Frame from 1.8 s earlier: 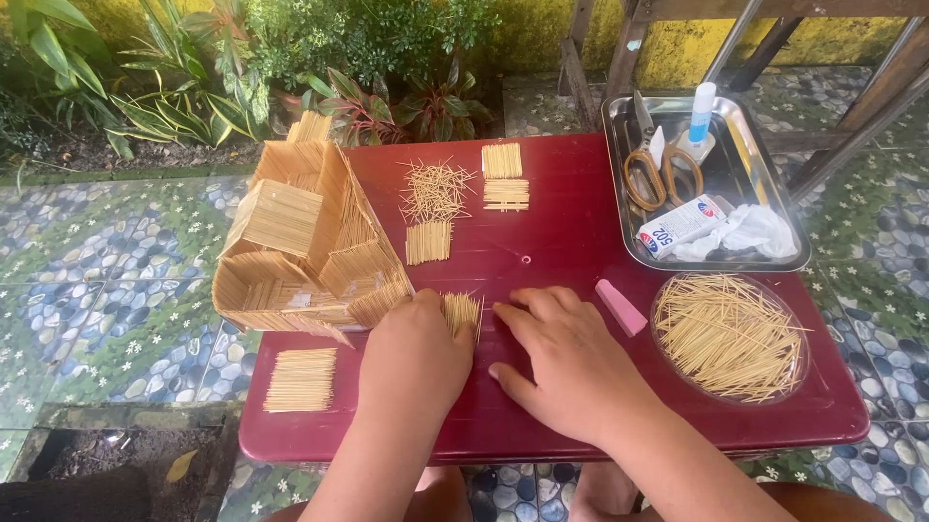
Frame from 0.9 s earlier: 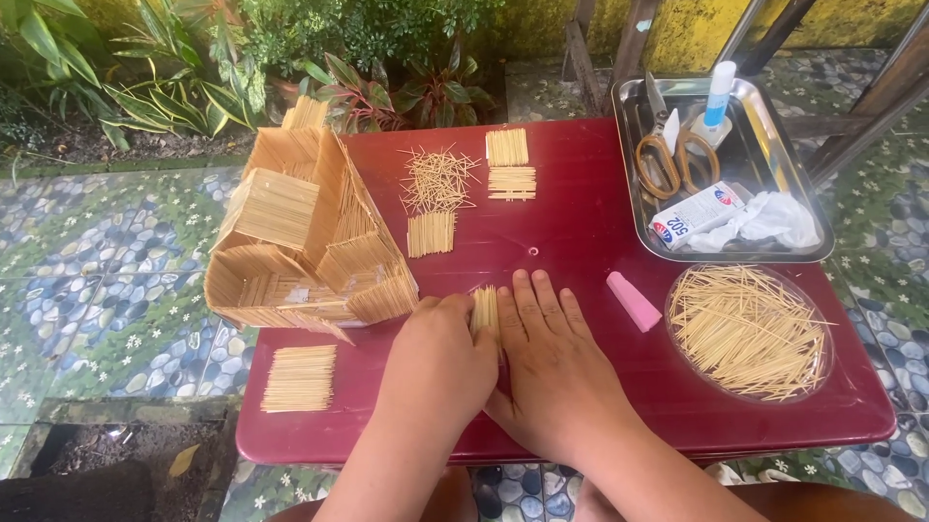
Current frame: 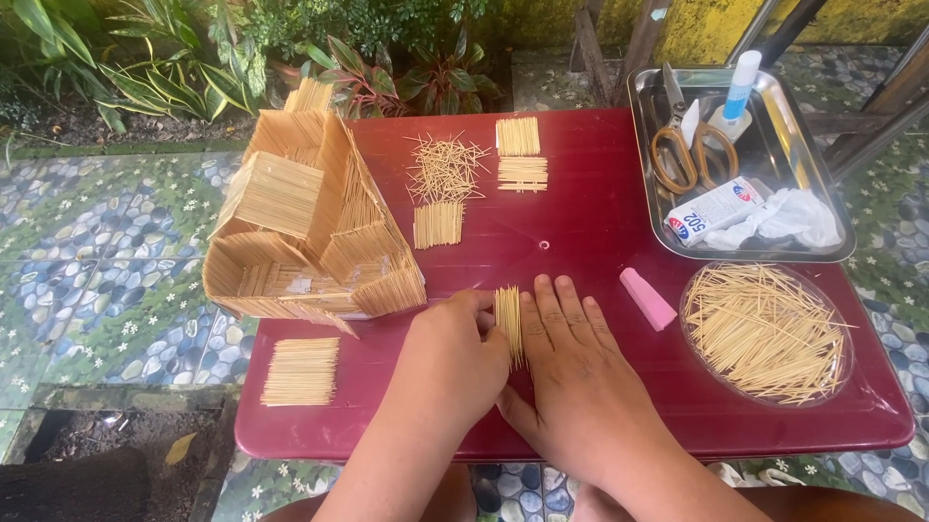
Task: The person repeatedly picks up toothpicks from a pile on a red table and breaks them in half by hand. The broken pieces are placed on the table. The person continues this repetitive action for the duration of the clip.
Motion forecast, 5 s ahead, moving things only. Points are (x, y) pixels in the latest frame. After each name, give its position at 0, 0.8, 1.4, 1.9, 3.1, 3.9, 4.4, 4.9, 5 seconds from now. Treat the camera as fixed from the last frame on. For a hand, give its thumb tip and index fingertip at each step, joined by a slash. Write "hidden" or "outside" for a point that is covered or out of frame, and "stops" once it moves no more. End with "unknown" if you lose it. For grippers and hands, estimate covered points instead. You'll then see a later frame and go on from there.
pink tapered block: (647, 299) (647, 299) (647, 299) (647, 299) (630, 290) (656, 270) stops
left hand: (483, 335)/(502, 308) (479, 329)/(486, 299) (486, 325)/(486, 295) (489, 325)/(486, 289) (487, 326)/(489, 292) stops
right hand: (495, 384)/(524, 297) (503, 391)/(533, 299) (551, 357)/(535, 290) (561, 360)/(537, 333) (647, 311)/(628, 289) (571, 346)/(546, 320) (571, 348)/(545, 324) (594, 355)/(601, 367) (599, 351)/(610, 362)

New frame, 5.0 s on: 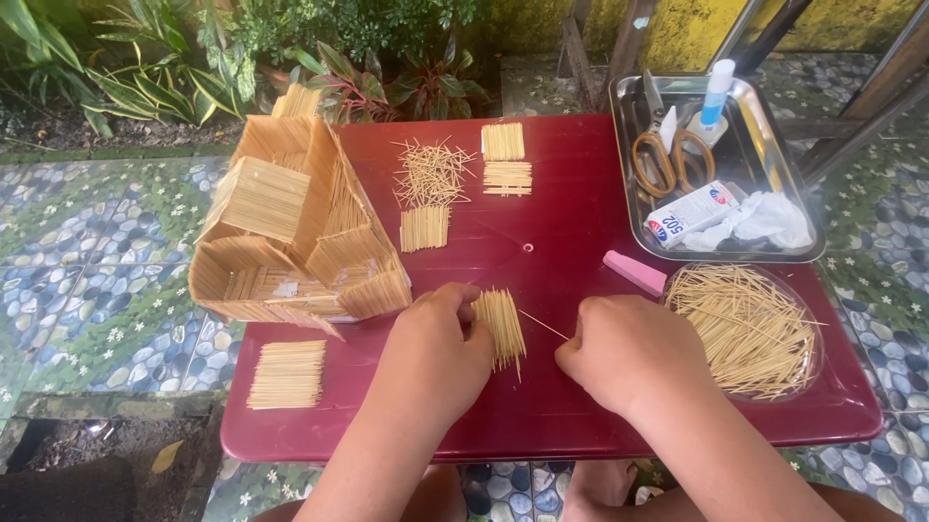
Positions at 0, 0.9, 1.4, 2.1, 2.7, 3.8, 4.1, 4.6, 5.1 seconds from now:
pink tapered block: (634, 273) (634, 273) (634, 273) (634, 273) (634, 273) (632, 269) (593, 262) (563, 278) (561, 280)
single toothpick: (544, 325) (548, 310) (546, 288) (516, 281) (512, 284) (494, 273) (491, 272) (493, 272) (522, 294)
left hand: (475, 328)/(474, 299) (477, 323)/(476, 293) (540, 305)/(544, 310) (525, 289)/(527, 295) (520, 288)/(519, 296) (493, 278)/(508, 281) (492, 278)/(507, 282) (492, 280)/(509, 280) (524, 299)/(536, 299)
right hand: (581, 349)/(592, 360) (570, 333)/(577, 338) (559, 317)/(564, 341) (537, 318)/(530, 333) (537, 321)/(529, 325) (645, 291)/(640, 275) (585, 286)/(596, 274) (557, 311)/(569, 290) (529, 361)/(537, 237)

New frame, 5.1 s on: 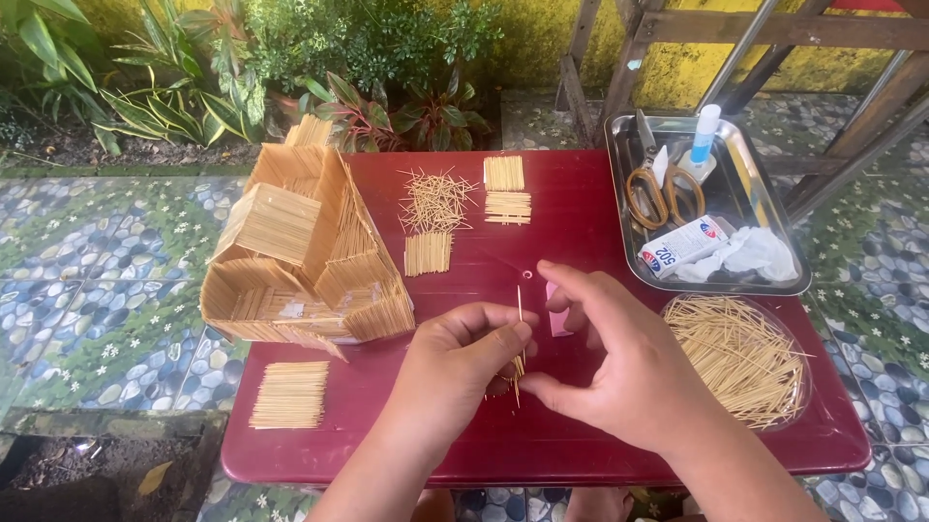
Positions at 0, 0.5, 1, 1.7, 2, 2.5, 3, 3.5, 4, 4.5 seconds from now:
small bunch of toothpicks: (509, 371) (501, 362) (493, 353) hidden hidden hidden (423, 339) stops
single toothpick: (521, 322) (488, 296) (486, 291) (451, 273) (452, 278) (461, 281) (492, 296) (540, 336) stops
left hand: (523, 326)/(534, 327) (491, 303)/(500, 297) (493, 302)/(498, 289) (455, 280)/(461, 270) (456, 281)/(465, 270) (464, 284)/(472, 278) (494, 300)/(502, 290) (538, 342)/(550, 332) (547, 345)/(540, 343) (551, 352)/(537, 357)
right hand: (527, 387)/(536, 268) (480, 430)/(461, 386) (516, 404)/(491, 402) (402, 433)/(429, 335) (396, 437)/(426, 333) (397, 446)/(423, 333) (547, 362)/(543, 290) (539, 381)/(535, 288) (537, 387)/(533, 294) (540, 383)/(534, 297)

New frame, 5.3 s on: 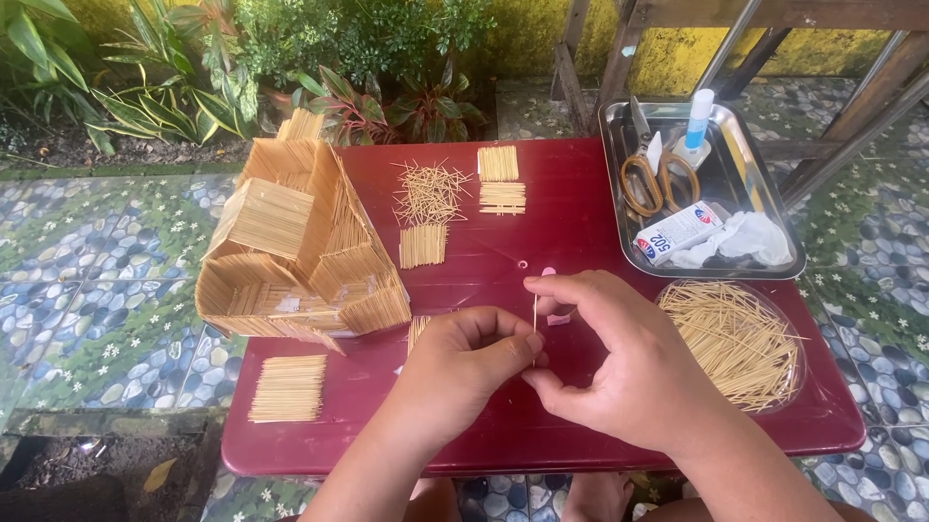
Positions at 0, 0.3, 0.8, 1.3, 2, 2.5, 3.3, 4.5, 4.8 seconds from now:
single toothpick: (536, 329) (535, 329) (559, 302) (584, 297) (579, 300) (579, 300) hidden (577, 300) (577, 300)
left hand: (535, 342)/(539, 352) (547, 346)/(529, 356) (520, 327)/(526, 332) (494, 314)/(509, 314) (493, 317)/(508, 317) (491, 312)/(507, 311) (474, 361)/(454, 349) (458, 328)/(459, 320) (456, 326)/(462, 318)
right hand: (538, 370)/(527, 286) (538, 367)/(527, 287) (556, 350)/(553, 264) (588, 337)/(589, 277) (586, 338)/(582, 279) (585, 337)/(581, 277) (558, 334)/(535, 278) (519, 366)/(496, 346) (476, 388)/(486, 320)

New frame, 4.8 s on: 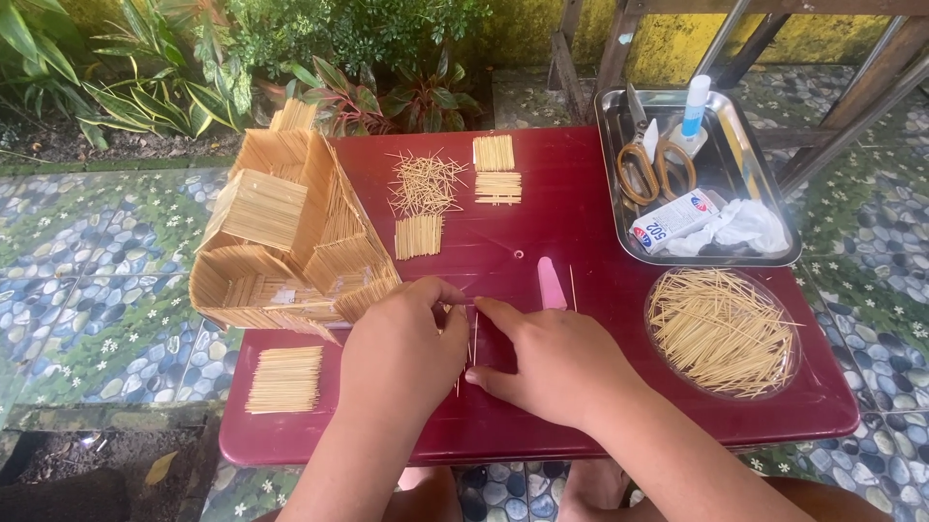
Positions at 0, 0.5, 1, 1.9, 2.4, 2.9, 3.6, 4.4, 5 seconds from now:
single toothpick: (475, 338) (480, 337) (482, 333) (519, 316) (518, 317) (519, 318) (525, 318) stops
left hand: (452, 315)/(458, 308) (457, 314)/(463, 310) (472, 343)/(470, 371) (528, 311)/(522, 320) (524, 310)/(523, 321) (523, 312)/(523, 322) (529, 324)/(530, 327) (531, 334)/(528, 341) (526, 330)/(530, 339)
right hand: (472, 377)/(483, 310) (486, 373)/(478, 313) (485, 368)/(481, 314) (524, 373)/(522, 265) (521, 375)/(515, 270) (520, 371)/(514, 276) (524, 369)/(520, 278) (531, 360)/(522, 270) (530, 359)/(521, 271)

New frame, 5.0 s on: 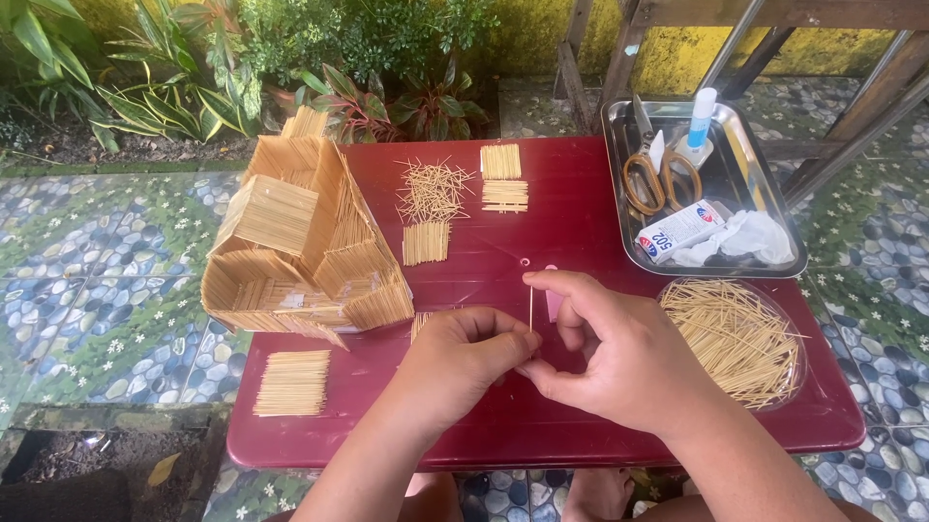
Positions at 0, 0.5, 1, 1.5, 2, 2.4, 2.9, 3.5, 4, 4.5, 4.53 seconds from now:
single toothpick: (531, 322) (530, 322) (529, 322) (529, 322) (529, 323) (529, 324) (530, 323) (592, 296) (585, 300) stops
left hand: (532, 340)/(536, 348) (535, 341)/(532, 351) (540, 342)/(526, 355) (540, 341)/(528, 352) (529, 341)/(535, 351) (534, 341)/(529, 355) (538, 342)/(528, 356) (514, 322)/(519, 327) (488, 321)/(492, 327) (480, 332)/(478, 336) (481, 333)/(479, 336)
right hand: (536, 369)/(528, 281) (537, 369)/(527, 281) (537, 368)/(527, 280) (537, 368)/(527, 283) (536, 371)/(526, 282) (537, 370)/(527, 283) (537, 373)/(527, 284) (590, 332)/(598, 273) (584, 332)/(593, 273) (583, 330)/(589, 294) (583, 330)/(590, 295)

